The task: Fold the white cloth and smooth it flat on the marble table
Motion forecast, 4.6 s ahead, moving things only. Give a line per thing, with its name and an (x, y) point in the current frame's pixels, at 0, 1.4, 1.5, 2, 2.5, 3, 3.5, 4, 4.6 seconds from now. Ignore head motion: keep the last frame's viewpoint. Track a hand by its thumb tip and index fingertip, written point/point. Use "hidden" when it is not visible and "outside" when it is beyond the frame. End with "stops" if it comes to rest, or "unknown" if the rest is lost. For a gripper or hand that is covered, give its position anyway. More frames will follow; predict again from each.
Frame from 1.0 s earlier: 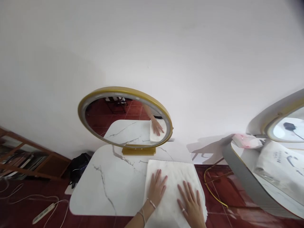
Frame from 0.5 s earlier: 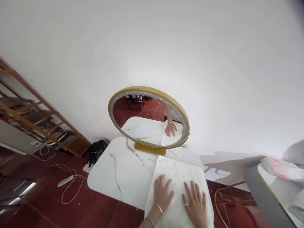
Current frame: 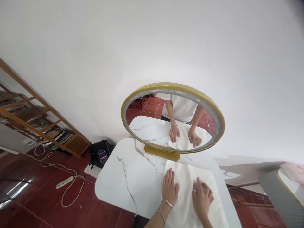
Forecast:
white cloth: (189, 196) (128, 166) (126, 171) (128, 186) (182, 198) (206, 205) (164, 185) (175, 185) (200, 136)
left hand: (177, 183)/(174, 171) (119, 152)/(119, 146) (115, 157)/(115, 151) (114, 182)/(111, 173) (171, 194)/(172, 180) (198, 203)/(196, 187) (157, 188)/(156, 177) (162, 170)/(164, 169) (201, 128)/(209, 121)
right hand: (195, 185)/(197, 177) (128, 149)/(129, 143) (125, 154)/(125, 149) (118, 195)/(119, 178) (174, 199)/(180, 185) (206, 203)/(214, 194) (175, 181)/(174, 174) (191, 180)/(189, 180) (202, 138)/(220, 137)

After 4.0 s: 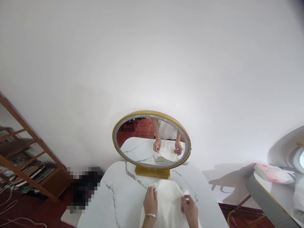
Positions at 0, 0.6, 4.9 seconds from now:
white cloth: (169, 206) (178, 147) (157, 154)
left hand: (154, 190)/(157, 190) (177, 140)/(181, 134) (135, 157)/(135, 158)
right hand: (184, 197)/(182, 199) (180, 149)/(194, 146) unknown

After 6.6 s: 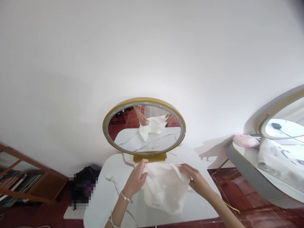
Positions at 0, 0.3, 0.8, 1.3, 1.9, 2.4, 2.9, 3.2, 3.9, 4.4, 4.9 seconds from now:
white cloth: (166, 186) (161, 197) (181, 190) (199, 184) (208, 170) (192, 184) (183, 182) (184, 176) (190, 179) (198, 188) (193, 190)
left hand: (144, 173)/(149, 166) (146, 183)/(149, 177) (163, 185)/(161, 173) (193, 169)/(193, 164) (187, 173)/(183, 171) (164, 154)/(163, 154) (172, 165)/(170, 157) (175, 158)/(170, 151) (188, 173)/(186, 161) (198, 176)/(196, 165) (195, 199)/(193, 185)
right hand: (187, 176)/(179, 173) (182, 175)/(183, 182) (194, 168)/(194, 173) (199, 156)/(201, 159) (217, 146)/(216, 146) (212, 150)/(211, 149) (187, 165)/(186, 158) (183, 158)/(177, 151) (194, 170)/(197, 161) (213, 193)/(206, 182) (196, 197)/(195, 182)

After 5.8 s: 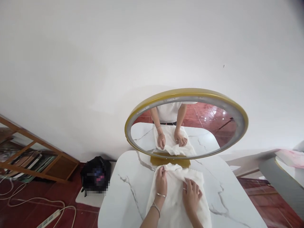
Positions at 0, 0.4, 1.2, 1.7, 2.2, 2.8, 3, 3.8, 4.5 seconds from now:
white cloth: (177, 198) (160, 192) (139, 170) (129, 192) (154, 209) (166, 207) (153, 209) (199, 165) (222, 127)
left hand: (164, 173)/(167, 167) (151, 172)/(148, 162) (138, 157)/(139, 150) (119, 177)/(117, 169) (146, 203)/(143, 190) (157, 190)/(156, 178) (138, 186)/(135, 179) (196, 158)/(196, 150) (217, 114)/(213, 113)
right hand: (186, 185)/(185, 179) (162, 174)/(162, 168) (142, 160)/(143, 153) (126, 180)/(124, 170) (151, 212)/(149, 195) (163, 191)/(167, 181) (157, 189)/(155, 188) (213, 166)/(211, 163) (232, 128)/(237, 124)

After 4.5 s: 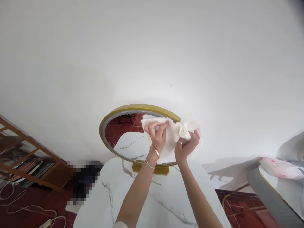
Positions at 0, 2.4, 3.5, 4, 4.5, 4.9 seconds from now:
white cloth: (173, 136) (144, 164) (149, 146) (168, 161) (186, 159) (190, 179)
left hand: (165, 125)/(167, 124) (128, 163)/(128, 165) (132, 147)/(130, 147) (151, 160)/(151, 158) (176, 155)/(178, 153) (174, 179)/(175, 183)

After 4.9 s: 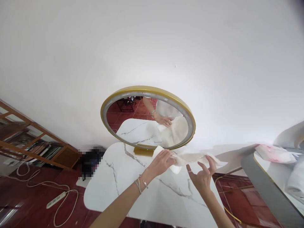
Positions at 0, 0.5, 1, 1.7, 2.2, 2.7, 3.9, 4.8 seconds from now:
white cloth: (188, 160) (182, 194) (182, 213) outside (191, 203) (184, 197) (187, 184) (193, 180)
left hand: (172, 160)/(174, 163) (164, 177)/(164, 171) (157, 197)/(149, 194) outside/(139, 224) (163, 161)/(163, 159) (161, 165)/(164, 163) (173, 162)/(170, 153) (193, 162)/(193, 152)
right hand: (188, 164)/(195, 162) (206, 186)/(196, 185) (222, 209)/(230, 211) outside (220, 167)/(216, 165) (196, 173)/(193, 169) (178, 164)/(174, 155) (196, 163)/(197, 155)

